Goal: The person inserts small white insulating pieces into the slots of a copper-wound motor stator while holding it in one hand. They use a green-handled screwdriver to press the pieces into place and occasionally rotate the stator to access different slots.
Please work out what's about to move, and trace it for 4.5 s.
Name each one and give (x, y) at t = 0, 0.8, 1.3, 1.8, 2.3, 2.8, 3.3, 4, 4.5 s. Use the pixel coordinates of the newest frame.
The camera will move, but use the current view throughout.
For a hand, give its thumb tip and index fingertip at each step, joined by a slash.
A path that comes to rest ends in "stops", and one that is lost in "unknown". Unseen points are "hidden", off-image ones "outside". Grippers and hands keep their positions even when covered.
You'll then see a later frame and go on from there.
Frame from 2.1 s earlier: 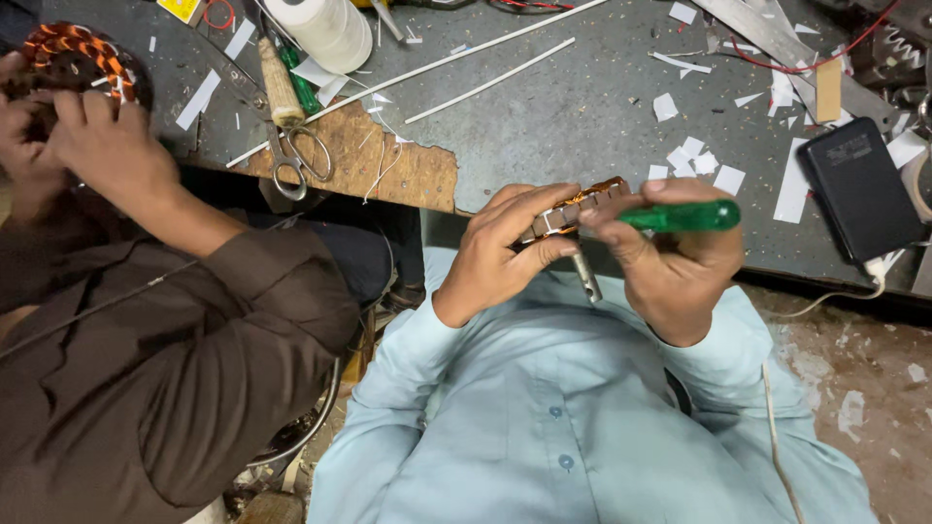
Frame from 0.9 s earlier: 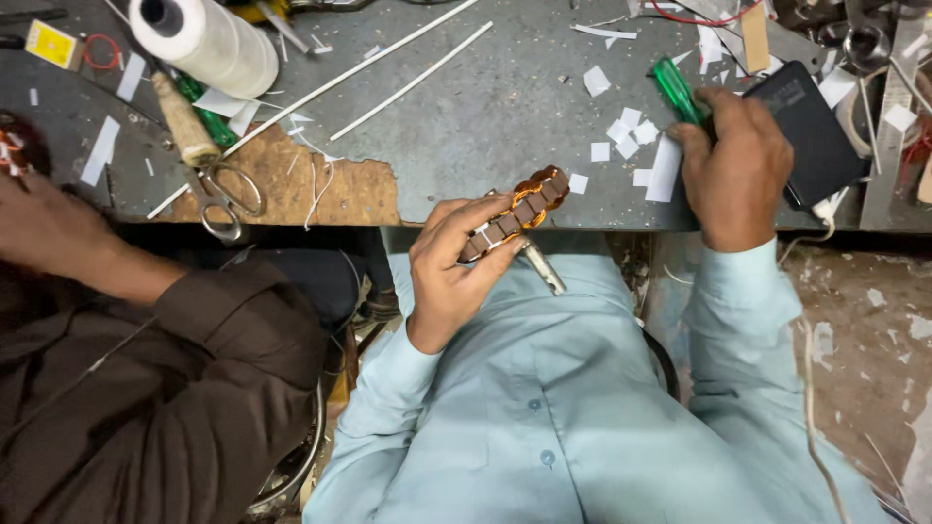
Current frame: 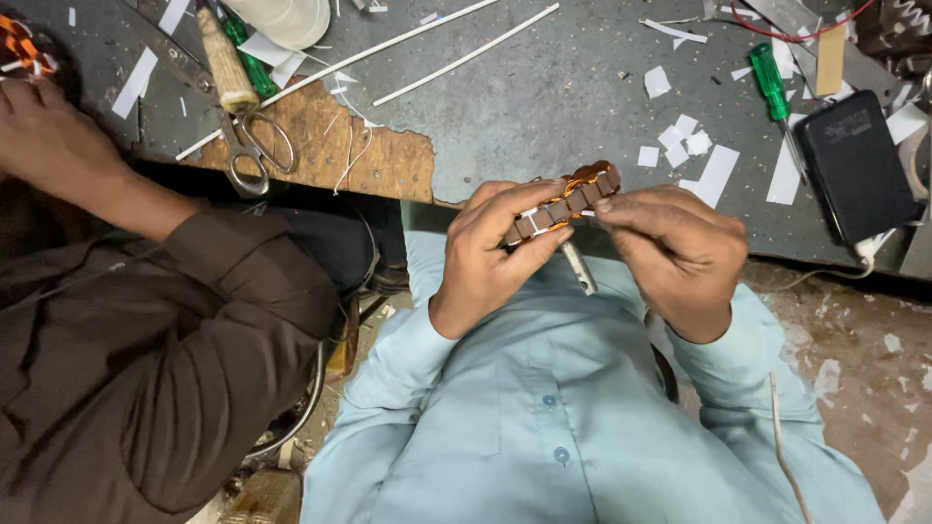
copper-wound motor stator: (562, 207) (552, 216) (547, 240) (543, 237) (546, 202) (547, 193) stops
green-handled screwdriver: (781, 116) (781, 116) (781, 116) (781, 116) (772, 113) (728, 222) (627, 213) (626, 280) (754, 111)
small white insulating piece: (587, 213) (571, 231) (565, 261) (559, 261) hidden hidden hidden hidden hidden
left hand: (564, 235)/(552, 186) (560, 247)/(553, 197) (558, 287)/(554, 240) (547, 295)/(542, 240) (532, 231)/(526, 185) (550, 222)/(537, 169) (555, 230)/(547, 170) (557, 217)/(547, 173) (549, 225)/(539, 177)
right hand: (617, 222)/(613, 205) (577, 235)/(583, 205) (576, 283)/(570, 231) (570, 290)/(566, 230) (766, 111)/(781, 85) (707, 247)/(722, 197) (608, 234)/(624, 195) (598, 273)/(620, 257) (739, 128)/(743, 109)

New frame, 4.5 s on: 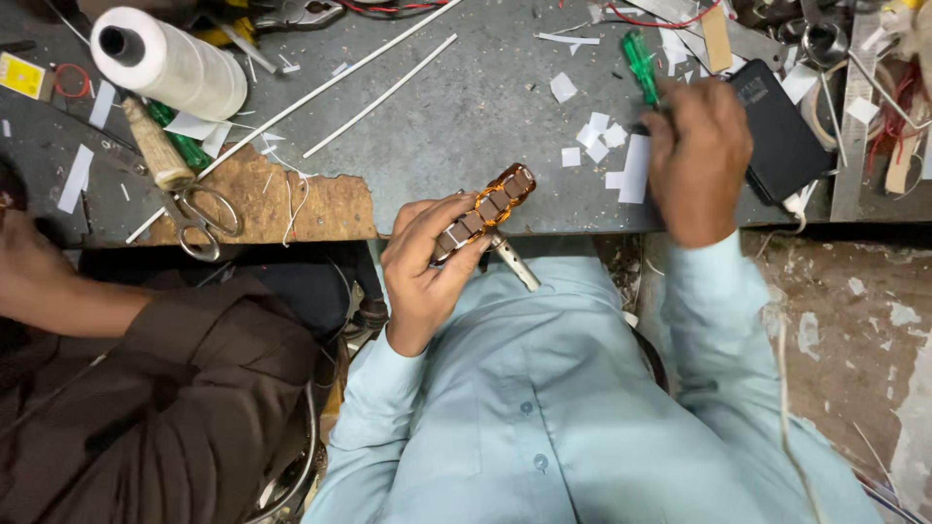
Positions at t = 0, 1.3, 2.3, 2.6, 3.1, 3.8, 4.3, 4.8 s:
copper-wound motor stator: (484, 215) (480, 213) (479, 234) (488, 233) (487, 207) (470, 201) (476, 198) (479, 195)
green-handled screwdriver: (655, 102) (632, 90) (632, 90) (632, 90) (661, 81) (521, 200) (647, 169) (594, 199)
small white insulating piece: (571, 156) (503, 222) (507, 254) (513, 251) hidden hidden hidden hidden
left hand: (486, 242)/(465, 200) (489, 234)/(470, 203) (504, 272)/(480, 237) (501, 274)/(483, 231) (482, 236)/(471, 193) (486, 230)/(461, 174) (489, 221)/(468, 180) (489, 216)/(468, 175)
right hand: (649, 118)/(648, 101) (521, 237)/(508, 227) (519, 273)/(504, 224) (511, 273)/(502, 217) (653, 76)/(669, 63) (498, 222)/(525, 177) (628, 178)/(652, 146) (569, 202)/(610, 172)

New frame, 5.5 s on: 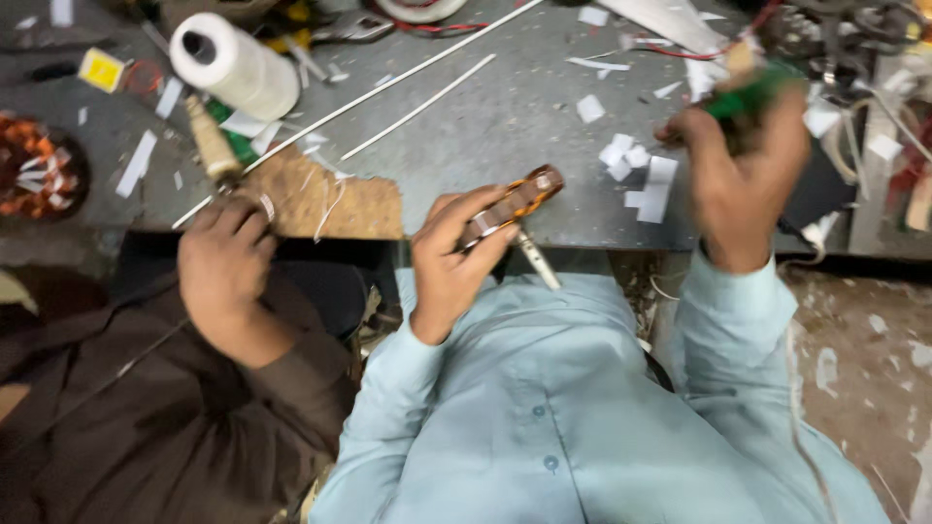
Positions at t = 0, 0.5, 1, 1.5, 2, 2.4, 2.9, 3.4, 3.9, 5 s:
green-handled screwdriver: (721, 109) (685, 114) stops
small white insulating piece: (635, 199) (610, 207) (586, 215) (541, 209) (529, 217) (530, 212) (535, 192) (536, 214) (546, 218) (524, 224)
left hand: (516, 231)/(500, 190) (517, 233)/(501, 190) (517, 233)/(501, 190) (519, 231)/(505, 189) (517, 228)/(505, 199) (518, 230)/(504, 191) (494, 229)/(487, 213) (502, 249)/(485, 225) (516, 244)/(496, 199) (512, 236)/(496, 197)
right hand: (669, 124)/(702, 100) (574, 239)/(586, 191) (601, 217)/(590, 209) (564, 216)/(557, 202) (537, 236)/(530, 226) (542, 228)/(536, 219) (535, 206)/(546, 195) (532, 210)/(543, 206) (567, 226)/(558, 213) (523, 248)/(513, 235)

